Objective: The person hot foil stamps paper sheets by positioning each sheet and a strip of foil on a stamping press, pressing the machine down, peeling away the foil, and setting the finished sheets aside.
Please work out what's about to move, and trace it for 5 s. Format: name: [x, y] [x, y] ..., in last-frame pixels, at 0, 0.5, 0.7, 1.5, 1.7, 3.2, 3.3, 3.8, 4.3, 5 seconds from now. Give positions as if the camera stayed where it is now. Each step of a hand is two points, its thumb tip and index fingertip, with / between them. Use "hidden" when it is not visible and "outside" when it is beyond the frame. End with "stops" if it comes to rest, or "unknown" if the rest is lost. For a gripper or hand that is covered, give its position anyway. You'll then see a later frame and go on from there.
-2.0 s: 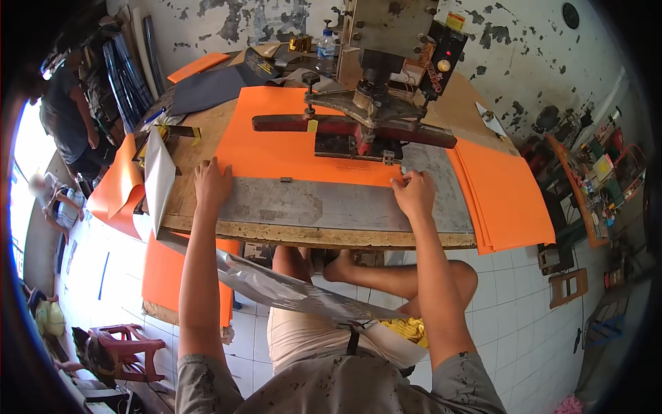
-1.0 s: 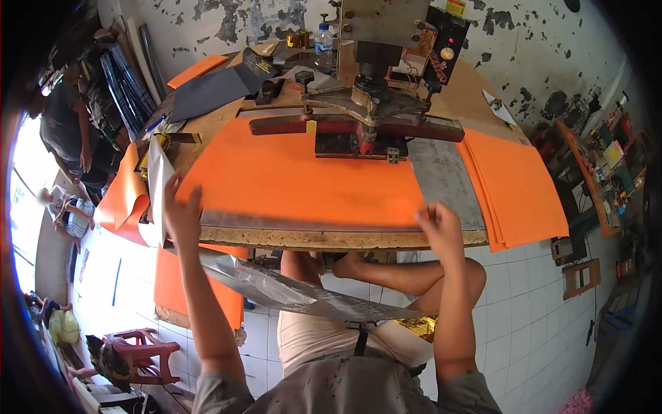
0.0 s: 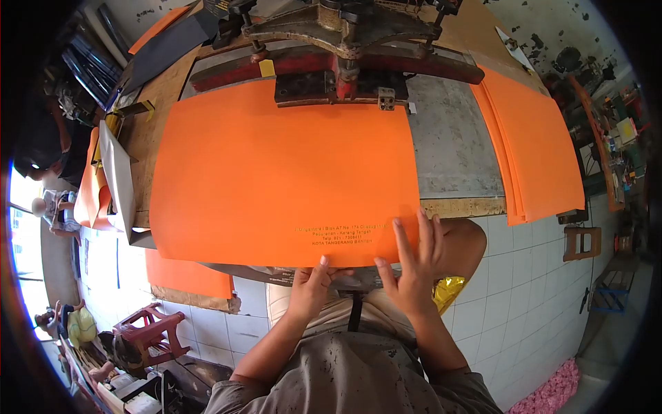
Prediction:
orange paper sheet with gold text: [290, 178] [287, 179] [284, 179] [275, 182] [277, 182] [286, 194] [286, 192] [374, 250] [548, 141] [539, 144]
left hand: [321, 258]/[337, 250] [322, 260]/[337, 253] [323, 262]/[335, 253] [320, 268]/[342, 267] [320, 270]/[342, 268] [136, 252]/[145, 233] [140, 249]/[148, 232] [252, 322]/[253, 297] [496, 250]/[496, 213] [221, 260]/[204, 255]
right hand: [381, 256]/[396, 223] [376, 256]/[396, 219] [340, 271]/[353, 229] [381, 267]/[386, 229] [432, 254]/[431, 240] [423, 213]/[420, 192] [419, 216]/[417, 194] [524, 271]/[527, 239] [601, 173]/[609, 155] [543, 184]/[555, 169]

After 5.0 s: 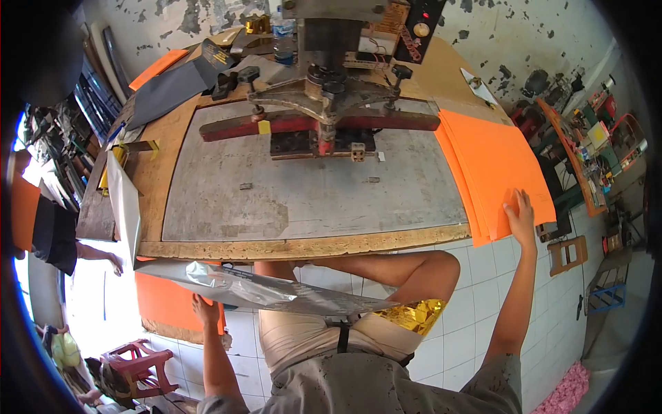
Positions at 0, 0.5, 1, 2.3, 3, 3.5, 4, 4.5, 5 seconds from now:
plain orange paper sheet: [174, 303] [164, 299] [163, 308] [322, 296] [335, 287] [327, 374] [365, 357] [327, 292] [314, 261]
left hand: [214, 297]/[197, 291] [208, 297]/[205, 296] [154, 323]/[159, 324] [194, 268]/[189, 248] [205, 267]/[198, 249] [201, 374]/[210, 367] [211, 388]/[228, 390] [177, 282]/[177, 268] [198, 232]/[195, 217]
right hand: [506, 205]/[517, 190] [362, 300]/[369, 277] [279, 338]/[270, 316] [432, 243]/[440, 216] [451, 269]/[462, 255] [461, 295]/[458, 284] [479, 318]/[475, 320] [457, 284]/[463, 257] [430, 239]/[429, 207]

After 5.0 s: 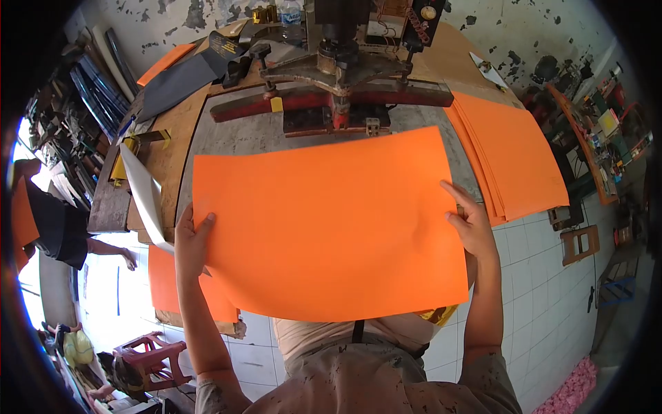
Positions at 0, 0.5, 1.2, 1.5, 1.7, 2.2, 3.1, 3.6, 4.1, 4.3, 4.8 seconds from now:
plain orange paper sheet: [331, 230] [325, 190] [273, 121] [270, 128] [271, 128] [282, 114] [277, 118] stops
left hand: [211, 213]/[208, 199] [202, 166]/[204, 155] [199, 91]/[197, 91] [202, 99]/[198, 96] [197, 110]/[186, 102] [241, 175]/[236, 157] [251, 179]/[247, 160] stops
right hand: [447, 216]/[445, 183] [434, 167]/[427, 137] [387, 91]/[388, 86] [386, 99]/[382, 82] [392, 100]/[389, 87] [396, 170]/[395, 144] stops

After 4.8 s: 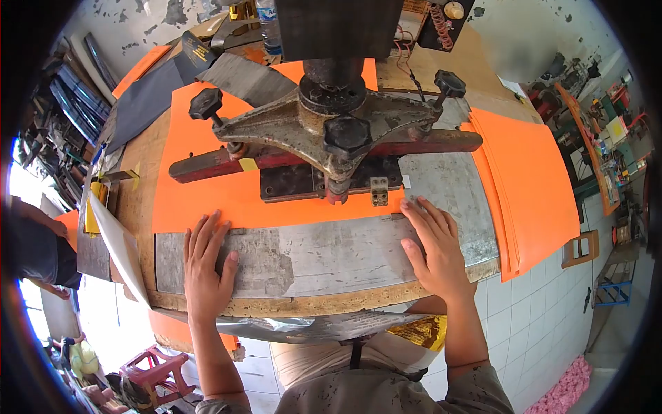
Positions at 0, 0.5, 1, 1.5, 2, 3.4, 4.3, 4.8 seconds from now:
plain orange paper sheet: [250, 182] [251, 181] [229, 180] [229, 182] [234, 186] [235, 188] [241, 189] [241, 189]
gold foil strip with silver back: [274, 328] [274, 328] [274, 328] [274, 328] [274, 328] [274, 328] [259, 331] [262, 332]
left hand: [231, 254]/[224, 226] [229, 254]/[225, 227] [229, 255]/[223, 225] [239, 256]/[228, 223] [250, 258]/[240, 231] [247, 262]/[240, 239] outside unknown
right hand: [405, 242]/[408, 206] [405, 242]/[407, 209] [403, 241]/[403, 209] [401, 240]/[402, 210] [406, 244]/[407, 215] [356, 301]/[356, 293] [362, 350]/[362, 330] [362, 356]/[366, 336]

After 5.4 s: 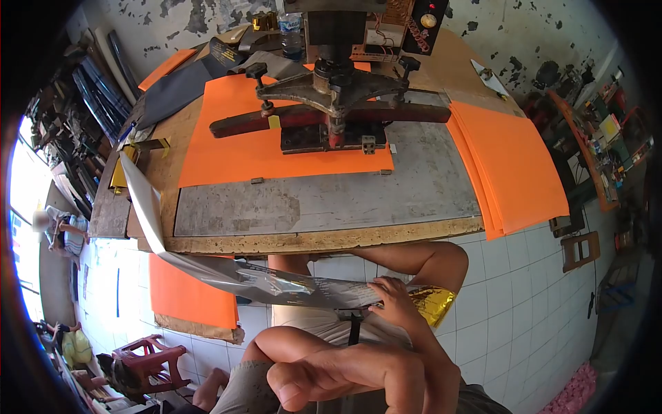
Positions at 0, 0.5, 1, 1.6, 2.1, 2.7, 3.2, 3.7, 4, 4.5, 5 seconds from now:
gold foil strip with silver back: [264, 284] [261, 284] [261, 284] [262, 282] [270, 295] [279, 241] [282, 227] stops
left hand: [279, 387]/outside [265, 402]/outside [266, 409]/outside [362, 345]/[364, 343] [332, 319]/[336, 311] [221, 277]/[219, 269] [205, 207]/[198, 186] [204, 209]/[199, 184] [204, 209]/[199, 186] [205, 209]/[196, 187] [405, 345]/[424, 315]
right hand: [371, 309]/[371, 285] [378, 303]/[377, 284] [378, 294]/[381, 284] [419, 283]/[418, 281] [433, 318]/[435, 307] [480, 282]/[482, 284] [474, 258]/[474, 267] [473, 255]/[476, 266] [470, 260]/[474, 265] [474, 262]/[476, 268] [414, 345]/[412, 334]

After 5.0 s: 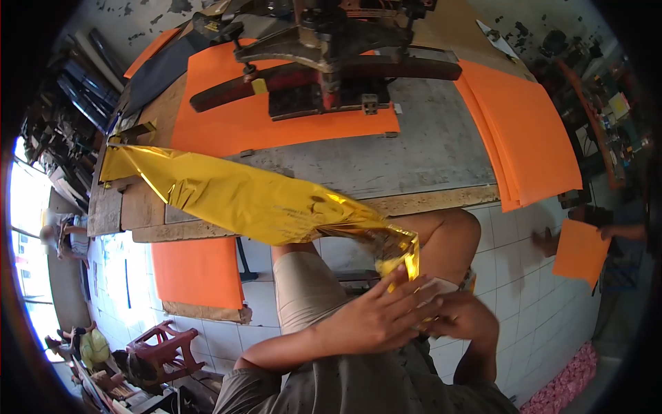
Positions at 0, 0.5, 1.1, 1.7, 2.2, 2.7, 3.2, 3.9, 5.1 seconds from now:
gold foil strip with silver back: [279, 207] [276, 214] [273, 213] [267, 217] [273, 210] [303, 171] [299, 140] [291, 134] [279, 131]
left hand: [417, 332]/[438, 300] [412, 319]/[405, 312] [405, 322]/[414, 310] [408, 319]/[415, 308] [391, 309]/[384, 273] [178, 168]/[168, 143] [184, 161]/[175, 145] [180, 162]/[171, 147] [175, 167]/[163, 145]
right hand: [426, 329]/[424, 318] [421, 318]/[423, 312] [425, 306]/[425, 305] [424, 315]/[424, 306] [471, 286]/[473, 284] [512, 186]/[514, 196] [473, 117]/[479, 120] [463, 107]/[467, 107] [483, 91]/[488, 86]

